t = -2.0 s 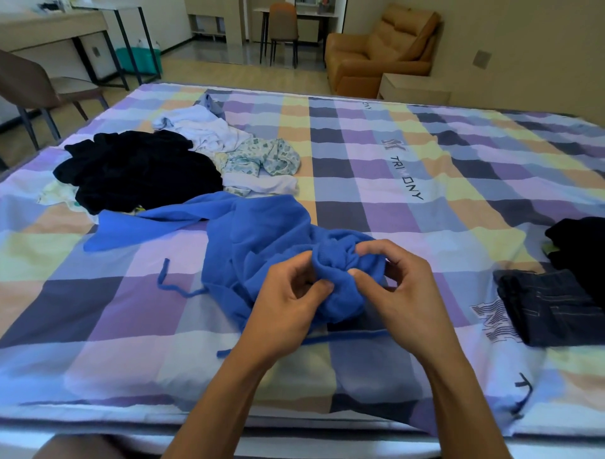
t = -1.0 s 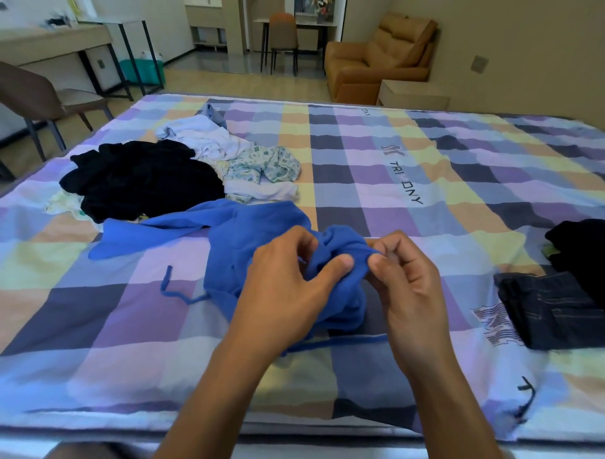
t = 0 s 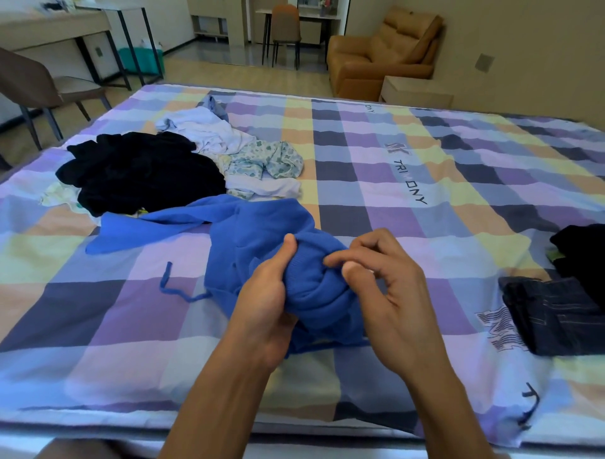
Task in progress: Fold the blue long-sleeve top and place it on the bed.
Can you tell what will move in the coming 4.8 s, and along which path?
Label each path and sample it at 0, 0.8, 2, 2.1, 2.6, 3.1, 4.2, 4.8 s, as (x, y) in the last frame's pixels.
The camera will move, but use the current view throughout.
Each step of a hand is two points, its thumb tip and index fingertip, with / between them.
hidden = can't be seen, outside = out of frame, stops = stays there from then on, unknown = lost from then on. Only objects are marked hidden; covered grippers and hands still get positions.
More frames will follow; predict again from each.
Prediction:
blue long-sleeve top: (265, 237) (269, 244) (326, 272) (338, 274) (263, 234) (266, 236) (326, 246) (270, 243)
left hand: (297, 235)/(328, 248) (344, 314)/(353, 264) (333, 232)/(349, 241) (328, 224)/(351, 230) (333, 283)/(353, 228) (312, 276)/(329, 239) (303, 208)/(334, 199) (363, 270)/(359, 222)
right hand: (345, 265)/(325, 269) (374, 250)/(385, 285) (400, 263)/(412, 279) (392, 268)/(396, 283) (371, 266)/(376, 272) (414, 229)/(409, 253) (380, 260)/(401, 267) (389, 239)/(392, 264)

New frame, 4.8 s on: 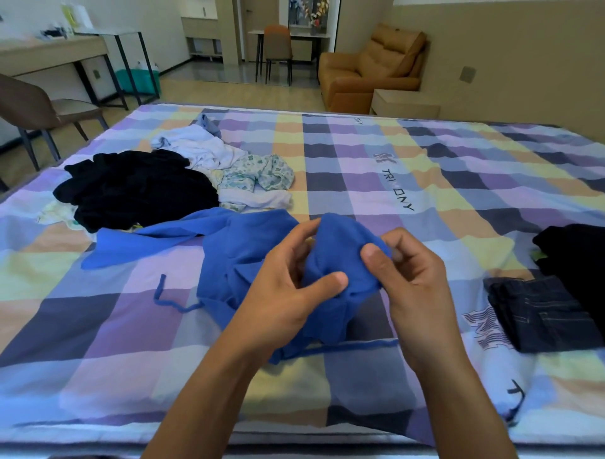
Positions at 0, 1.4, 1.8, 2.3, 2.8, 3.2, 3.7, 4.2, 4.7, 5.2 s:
blue long-sleeve top: (255, 251) (286, 267) (285, 278) (311, 280) (320, 270) (358, 216) (305, 157) (303, 297) (306, 285) (287, 296)
left hand: (344, 273)/(339, 228) (276, 281)/(262, 273) (281, 304)/(269, 263) (263, 312)/(261, 308) (290, 278)/(291, 248) (264, 179)/(285, 179) outside/(236, 13) (267, 266)/(262, 270) (238, 211)/(217, 211) (242, 291)/(233, 266)
right hand: (363, 243)/(370, 267) (424, 233)/(449, 211) (349, 262)/(344, 264) (402, 262)/(419, 241) (368, 239)/(355, 247) (411, 114)/(407, 120) (427, 9)/(414, 21) (336, 250)/(336, 240) (373, 208)/(376, 203) (343, 318)/(362, 307)

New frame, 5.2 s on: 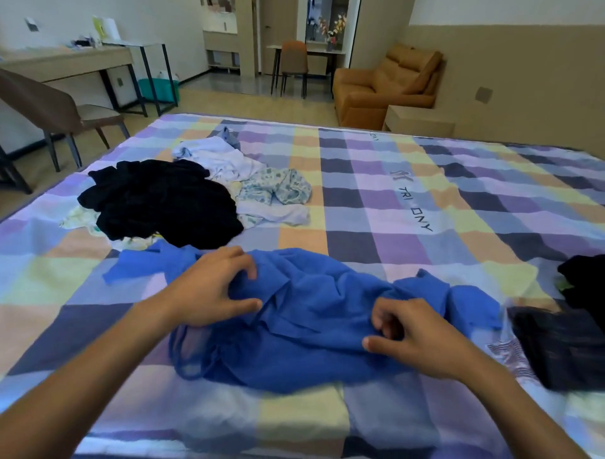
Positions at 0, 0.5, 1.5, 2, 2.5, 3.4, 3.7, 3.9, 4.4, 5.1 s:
blue long-sleeve top: (307, 317) (279, 327) (324, 259) (322, 168) outside (280, 271) (279, 294) (290, 304) (280, 306) (284, 279)
left hand: (261, 309)/(253, 282) (261, 223)/(250, 239) (215, 119)/(200, 119) outside outside (201, 172)/(188, 177) (271, 216)/(272, 209) (334, 250)/(325, 239) (346, 251)/(335, 237) (455, 203)/(453, 228)
right hand: (365, 343)/(384, 332) (275, 277)/(289, 257) (456, 154)/(435, 158) outside outside (355, 183)/(364, 186) (339, 216)/(350, 210) (366, 238)/(376, 223) (460, 305)/(491, 303) (441, 224)/(438, 228)

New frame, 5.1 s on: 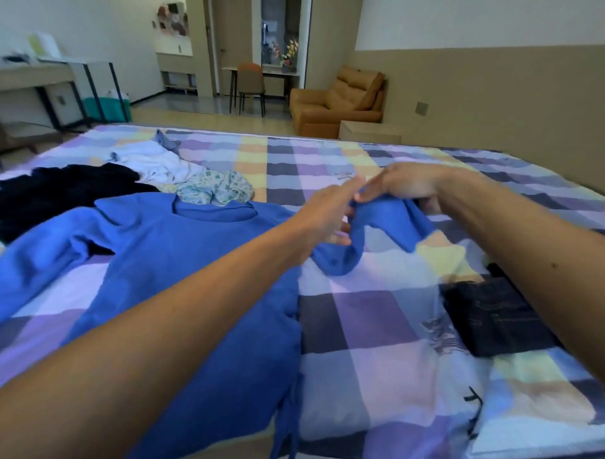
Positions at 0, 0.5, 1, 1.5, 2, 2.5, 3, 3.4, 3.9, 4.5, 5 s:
blue long-sleeve top: (199, 270) (195, 320) (193, 319) (200, 305) (173, 306) (151, 267) (122, 317) (184, 284) (207, 293) (207, 290) (197, 247)
left hand: (362, 176)/(366, 202) (147, 210)/(154, 225) (149, 247)/(160, 244) (27, 284)/outside outside outside outside (116, 195)/(130, 191) (169, 238)/(163, 213) (158, 230)/(147, 218) (133, 196)/(134, 187)
right hand: (357, 201)/(358, 207) (212, 187)/(221, 185) (204, 272)/(207, 244) (139, 249)/(152, 228) (86, 230)/(99, 200) outside outside (195, 150)/(197, 147) (234, 225)/(248, 191) (249, 232)/(259, 221) (258, 196)/(261, 186)

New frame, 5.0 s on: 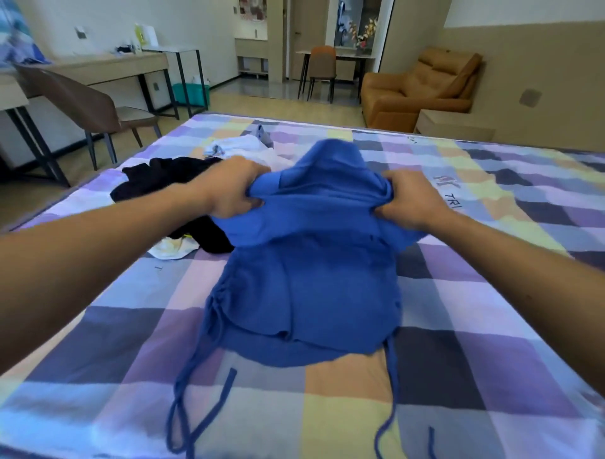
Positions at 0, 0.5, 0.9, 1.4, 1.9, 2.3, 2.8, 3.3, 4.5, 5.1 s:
blue long-sleeve top: (312, 260) (312, 305) (315, 306) (326, 306) (322, 299) (244, 272) (240, 288) (239, 291) outside outside
left hand: (257, 202)/(258, 193) (265, 246)/(255, 249) (256, 228)/(237, 240) (332, 285)/(321, 252) (325, 273)/(314, 251) (228, 166)/(257, 199) (230, 236)/(224, 231) (242, 257)/(233, 255) outside outside
right hand: (379, 211)/(385, 202) (361, 260)/(374, 251) (378, 275)/(378, 276) (381, 271)/(396, 266) (371, 282)/(370, 266) (263, 185)/(288, 148) (278, 253)/(274, 241) (269, 275)/(283, 240) outside outside

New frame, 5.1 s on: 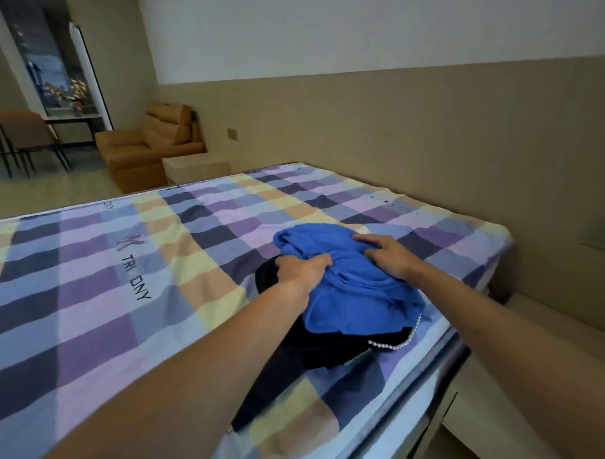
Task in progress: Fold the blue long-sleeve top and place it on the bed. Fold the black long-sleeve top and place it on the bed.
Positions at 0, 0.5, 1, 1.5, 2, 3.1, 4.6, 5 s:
blue long-sleeve top: (350, 284) (348, 302) (339, 295) stops
left hand: (338, 255)/(302, 257) (349, 277)/(319, 246) (259, 268)/(244, 244) outside outside outside unknown
right hand: (369, 252)/(353, 240) (340, 263)/(346, 240) (270, 244)/(280, 210) outside outside outside (50, 231)/(61, 241) outside

